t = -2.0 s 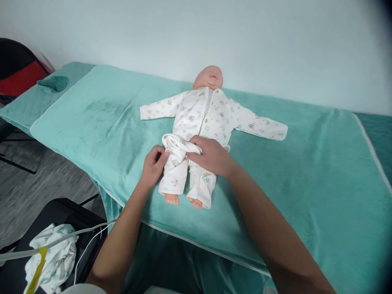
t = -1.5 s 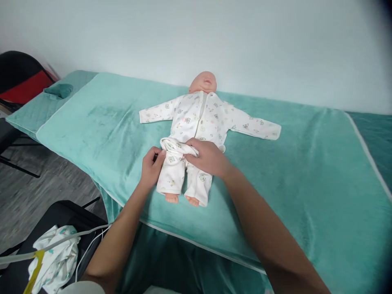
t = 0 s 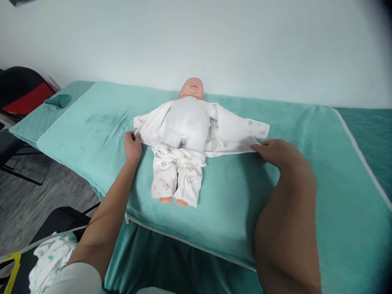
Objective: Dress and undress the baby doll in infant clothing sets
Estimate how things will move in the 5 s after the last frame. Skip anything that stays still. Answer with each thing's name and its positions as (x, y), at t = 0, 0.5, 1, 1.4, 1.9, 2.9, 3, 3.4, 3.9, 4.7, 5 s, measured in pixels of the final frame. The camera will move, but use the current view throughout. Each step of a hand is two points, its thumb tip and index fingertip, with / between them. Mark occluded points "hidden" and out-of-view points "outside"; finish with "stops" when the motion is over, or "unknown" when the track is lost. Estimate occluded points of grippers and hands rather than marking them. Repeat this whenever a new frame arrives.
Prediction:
white patterned baby pants: (178, 172) (178, 172) (178, 172) (178, 172) (178, 172) (182, 169) (183, 168) (184, 170) (183, 167) (186, 156) (187, 153)
white patterned baby shirt: (224, 131) (223, 131) (222, 119) (221, 120) (221, 127) (221, 120) stops
left hand: (139, 135)/(137, 137) (139, 136)/(137, 134) (138, 141)/(138, 133) (139, 141)/(140, 136) (141, 140)/(144, 136) (165, 154)/(160, 151) (165, 154)/(159, 154) (163, 142)/(163, 146) (187, 146)/(175, 146) (176, 118)/(174, 118) (173, 108)/(172, 110)
right hand: (252, 148)/(259, 152) (252, 137)/(260, 141) (209, 138)/(210, 122) (207, 144)/(209, 130) (192, 160)/(203, 160) (200, 141)/(205, 148) (201, 139)/(205, 147) (204, 141)/(204, 144) (206, 140)/(206, 144) (207, 123)/(212, 127) (206, 111)/(212, 116)

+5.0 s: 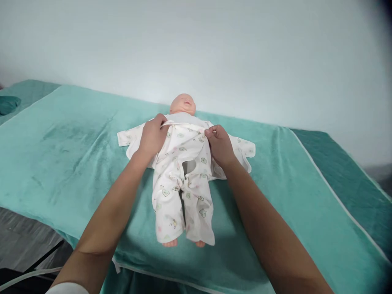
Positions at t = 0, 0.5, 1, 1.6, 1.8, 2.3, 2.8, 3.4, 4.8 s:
left hand: (168, 126)/(167, 128) (164, 136)/(161, 142) (162, 140)/(163, 144) (171, 137)/(175, 142) (170, 136)/(174, 140) (169, 138)/(170, 138) (161, 135)/(161, 133) (155, 132)/(154, 134) (176, 138)/(171, 135)
right hand: (203, 131)/(208, 135) (205, 138)/(206, 139) (209, 154)/(208, 153) (202, 160)/(199, 157) (199, 155)/(196, 152) (200, 147)/(199, 143) (200, 143)/(202, 144) (203, 139)/(201, 142) (181, 122)/(183, 121)

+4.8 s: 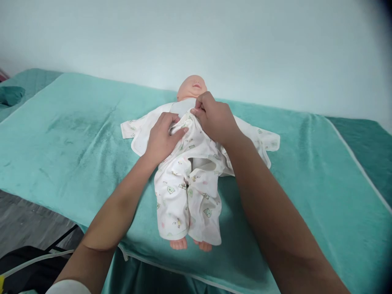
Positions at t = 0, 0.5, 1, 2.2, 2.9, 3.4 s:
white patterned baby pants: (187, 175) (186, 173) (187, 172) (188, 168) (189, 168) (189, 165)
left hand: (185, 128)/(179, 125) (163, 113)/(156, 124) (162, 119)/(160, 124) (163, 120)/(160, 124) (184, 108)/(173, 115) (169, 110)/(170, 112)
right hand: (190, 109)/(193, 108) (199, 122)/(202, 119) (223, 122)/(224, 118) (202, 110)/(206, 109) (200, 109)/(202, 111) (200, 107)/(201, 107)

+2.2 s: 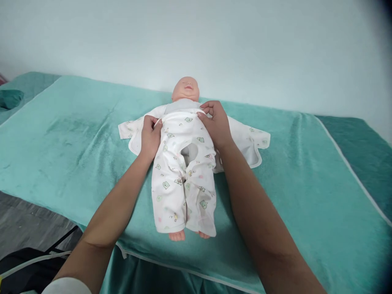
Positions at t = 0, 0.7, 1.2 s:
left hand: (160, 121)/(157, 125) (179, 110)/(169, 116) (165, 111)/(166, 114)

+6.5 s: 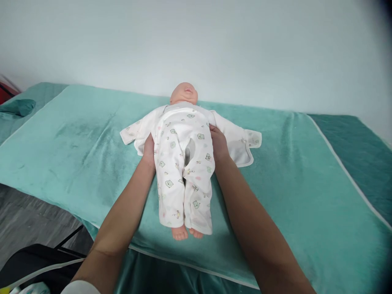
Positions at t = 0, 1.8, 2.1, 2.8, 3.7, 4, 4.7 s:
right hand: (204, 129)/(203, 127) (169, 112)/(171, 111) (163, 112)/(168, 112) (160, 110)/(162, 108) (181, 228)/(172, 216) (174, 214)/(171, 216) (204, 228)/(202, 217)

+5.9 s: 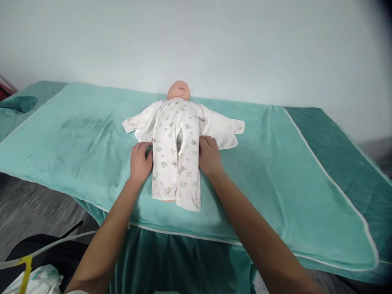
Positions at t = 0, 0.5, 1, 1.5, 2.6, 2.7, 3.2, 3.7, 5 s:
white patterned baby pants: (177, 152) (179, 148) (179, 148) (171, 158) (171, 158) (171, 158) (171, 158) (173, 160) (169, 166)
white patterned baby shirt: (214, 126) (214, 126) (214, 126) (214, 126) (186, 120) (186, 121) (186, 123) (186, 125) (184, 126)
left hand: (150, 152)/(153, 145) (167, 147)/(168, 146) (164, 143)/(162, 144) (154, 151)/(153, 160) (135, 143)/(138, 140) stops
right hand: (199, 148)/(193, 144) (188, 150)/(184, 146) (185, 155)/(182, 154) (196, 161)/(189, 164) (180, 145)/(177, 145) (179, 152)/(177, 153) (191, 168)/(190, 166) (173, 193)/(167, 197) (162, 199)/(156, 205)

